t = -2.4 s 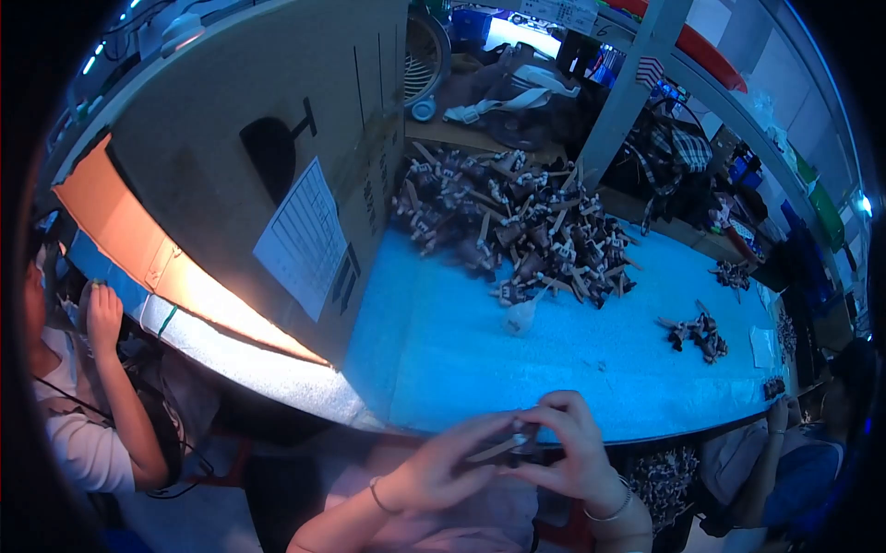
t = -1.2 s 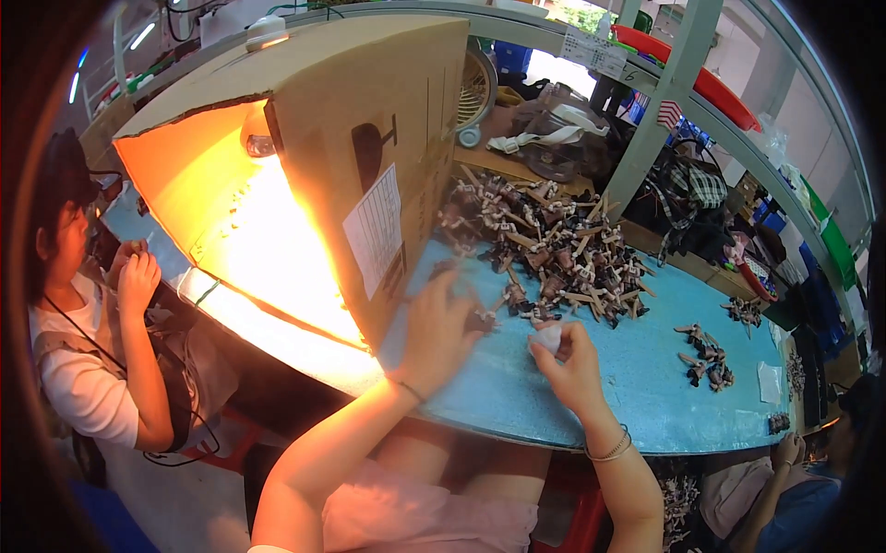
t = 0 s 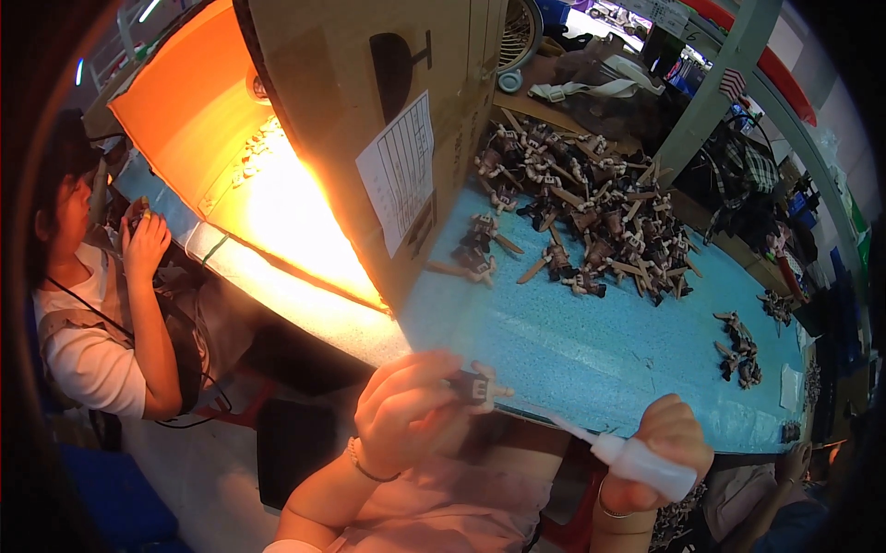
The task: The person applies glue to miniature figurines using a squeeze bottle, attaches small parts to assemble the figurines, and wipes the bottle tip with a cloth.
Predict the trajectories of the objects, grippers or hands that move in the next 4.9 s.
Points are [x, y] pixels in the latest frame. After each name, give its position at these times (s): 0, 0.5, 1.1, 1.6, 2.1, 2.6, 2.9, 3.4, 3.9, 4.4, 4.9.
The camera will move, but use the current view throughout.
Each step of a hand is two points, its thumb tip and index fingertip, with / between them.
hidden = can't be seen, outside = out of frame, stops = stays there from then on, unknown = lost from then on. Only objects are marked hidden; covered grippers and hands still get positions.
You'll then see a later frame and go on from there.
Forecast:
translucent glue squeeze bottle: [642, 466] [623, 475] [624, 479] [618, 483] [618, 485] [619, 492] [625, 495] [630, 493] [618, 488] [628, 485] [618, 486]
miniature figurine with sword: [471, 388] [471, 392] [472, 396] [472, 396] [471, 397] [468, 397] [464, 394] [461, 392] [457, 394] stops
right hand: [625, 518]/[655, 443] [593, 516]/[639, 452] [594, 520]/[633, 454] [583, 529]/[627, 458] [581, 531]/[624, 460] [578, 533]/[620, 467] [596, 537]/[628, 470] [601, 537]/[640, 464] [582, 540]/[630, 462] [599, 540]/[643, 456] [582, 533]/[628, 460]

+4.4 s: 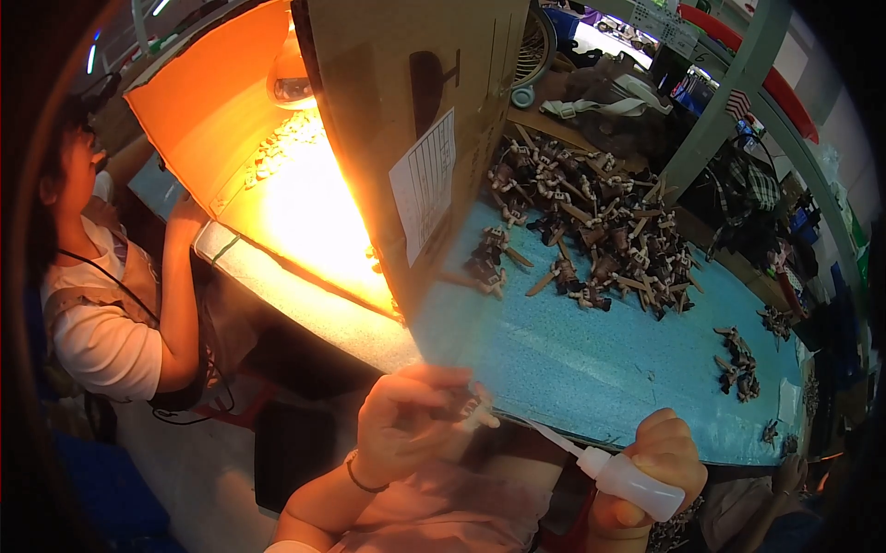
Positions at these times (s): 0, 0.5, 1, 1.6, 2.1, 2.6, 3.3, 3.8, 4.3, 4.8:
translucent glue squeeze bottle: [631, 484] [621, 486] [616, 487] [622, 332] [620, 318] stops
miniature figurine with sword: [467, 405] [467, 404] [467, 407] [438, 399] [312, 383] [289, 402] [413, 423] [480, 447] [480, 451] [479, 432]
small beige figurine part: hidden hidden hidden hidden hidden hidden [430, 392] [493, 435] [494, 442] [490, 410]
left hand: [469, 430]/[435, 397] [468, 434]/[435, 398] [461, 422]/[441, 401] [443, 421]/[415, 395] [325, 396]/[302, 381] [301, 418]/[275, 402] [397, 448]/[397, 413] [464, 476]/[468, 442] [472, 475]/[462, 442] [480, 441]/[453, 426]
right hand: [604, 536]/[644, 459] [587, 531]/[630, 463] [579, 532]/[620, 463] [624, 335]/[624, 330] [538, 373]/[545, 358] [387, 232]/[398, 232] [443, 405]/[438, 390] [514, 436]/[512, 432] [511, 452]/[516, 450] [502, 444]/[506, 428]

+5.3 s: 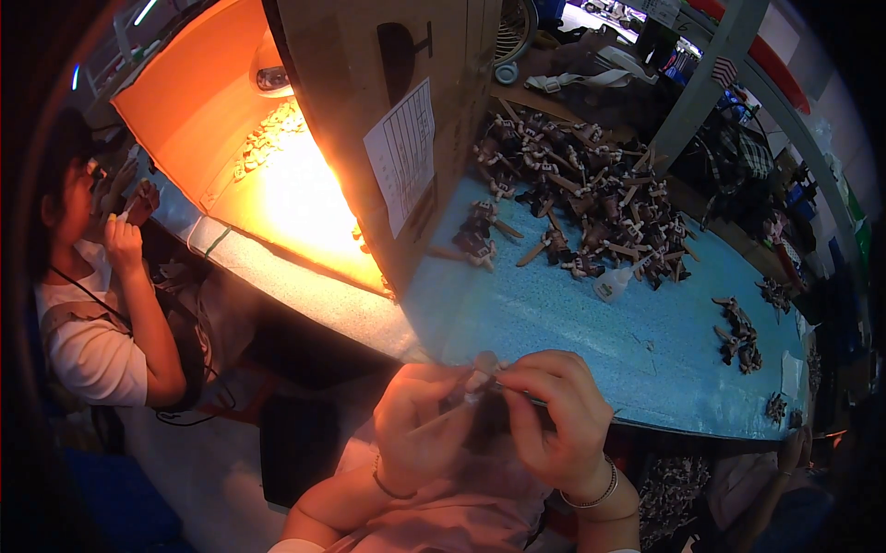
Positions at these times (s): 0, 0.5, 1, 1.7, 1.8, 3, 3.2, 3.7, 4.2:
miniature figurine with sword: [473, 387] [519, 376] [540, 414] [539, 380] [540, 380] [533, 395] [535, 394] [722, 338] [722, 338]
small beige figurine part: [486, 364] [521, 345] [532, 385] [535, 353] [536, 354] [528, 368] [529, 366] hidden hidden
left hand: [475, 398]/[451, 386] [497, 418]/[479, 378] [504, 394]/[517, 375] [540, 438]/[524, 342] [541, 440]/[526, 344] [517, 438]/[493, 342] [517, 431]/[497, 341] [561, 288]/[559, 263] [564, 260]/[546, 245]
right hand: [502, 402]/[508, 373] [491, 412]/[535, 345] [527, 469]/[537, 370] [524, 421]/[529, 338] [524, 422]/[531, 338] [526, 447]/[537, 357] [560, 443]/[571, 359] [693, 367]/[703, 355] [604, 293]/[622, 272]

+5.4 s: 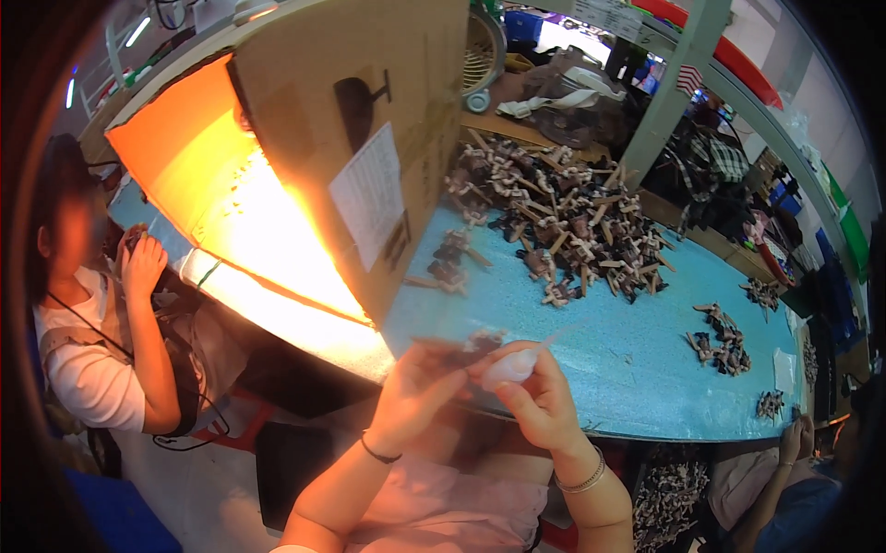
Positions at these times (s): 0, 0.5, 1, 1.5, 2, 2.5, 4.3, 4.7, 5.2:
translucent glue squeeze bottle: [512, 366] [545, 362] [604, 453] [591, 451] [591, 454] [593, 459] [605, 456] [613, 462] [606, 461]
miniature figurine with sword: [468, 350] [435, 351] [450, 385] [450, 387] [450, 387] [452, 389] [441, 394] [443, 394] [448, 396]
left hand: [452, 371]/[452, 348] [432, 367]/[419, 347] [435, 394]/[418, 384] [434, 396]/[417, 386] [436, 397]/[418, 386] [435, 397]/[418, 388] [439, 416]/[427, 389] stops
right hand: [496, 386]/[493, 356] [536, 383]/[547, 359] [571, 516]/[618, 441] [551, 513]/[602, 442] [550, 515]/[599, 444] [549, 522]/[598, 452] [573, 528]/[615, 447] [599, 515]/[633, 443] [577, 528]/[620, 451]

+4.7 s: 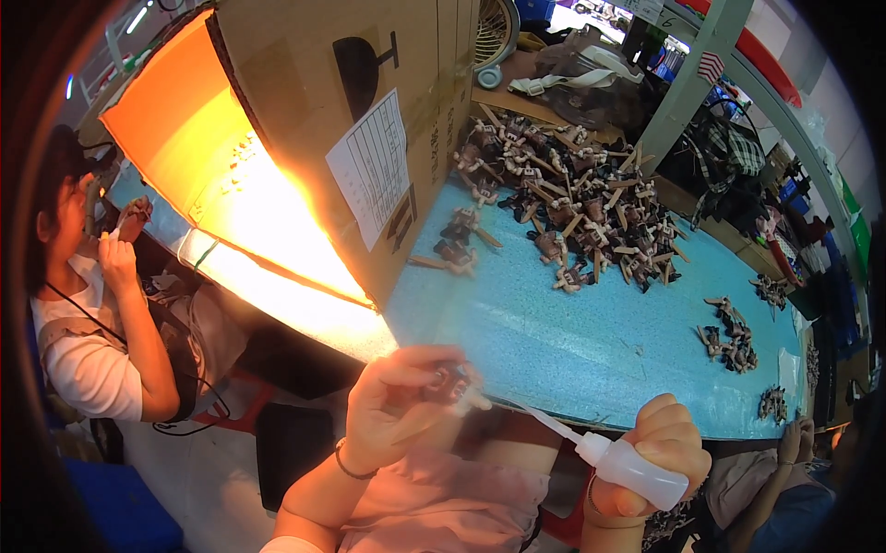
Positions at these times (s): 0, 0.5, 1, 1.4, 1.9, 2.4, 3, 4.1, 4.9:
translucent glue squeeze bottle: [633, 470] [627, 471] [644, 422] [544, 280] [524, 271] stops
miniature figurine with sword: [453, 386] [458, 388] [439, 382] [389, 376] [317, 373] [250, 388] [276, 375] [409, 407] [409, 409]
left hand: [448, 407]/[436, 379] [447, 408]/[434, 378] [439, 401]/[418, 373] [397, 388]/[374, 355] [329, 385]/[317, 357] [256, 393]/[252, 364] [284, 390]/[274, 356] [403, 440]/[415, 396] [420, 436]/[420, 407]
right hand: [611, 522]/[649, 446] [589, 536]/[636, 456] [644, 451]/[654, 402] [539, 291]/[543, 278] [550, 304]/[582, 271] [344, 226]/[353, 230] [327, 231]/[333, 227] [445, 395]/[434, 378] [437, 410]/[431, 394]

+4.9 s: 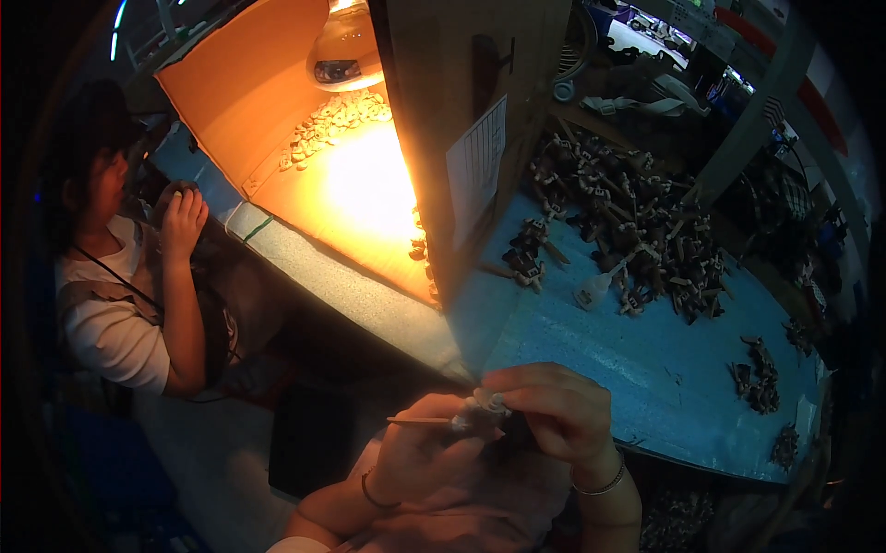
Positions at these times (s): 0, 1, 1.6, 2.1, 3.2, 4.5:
miniature figurine with sword: [473, 416] [481, 396] [511, 394] [540, 407] [527, 387] [532, 409]
small beige figurine part: [489, 400] [492, 372] [510, 368] [533, 384] hidden hidden
left hand: [480, 444]/[486, 415] [480, 405]/[481, 388] [499, 427]/[497, 386] [506, 396]/[522, 378] [533, 416]/[509, 358] [531, 435]/[534, 386]
right hand: [504, 419]/[505, 404] [519, 397]/[514, 378] [497, 416]/[517, 359] [526, 461]/[538, 372] [541, 408]/[537, 359] [549, 436]/[550, 382]

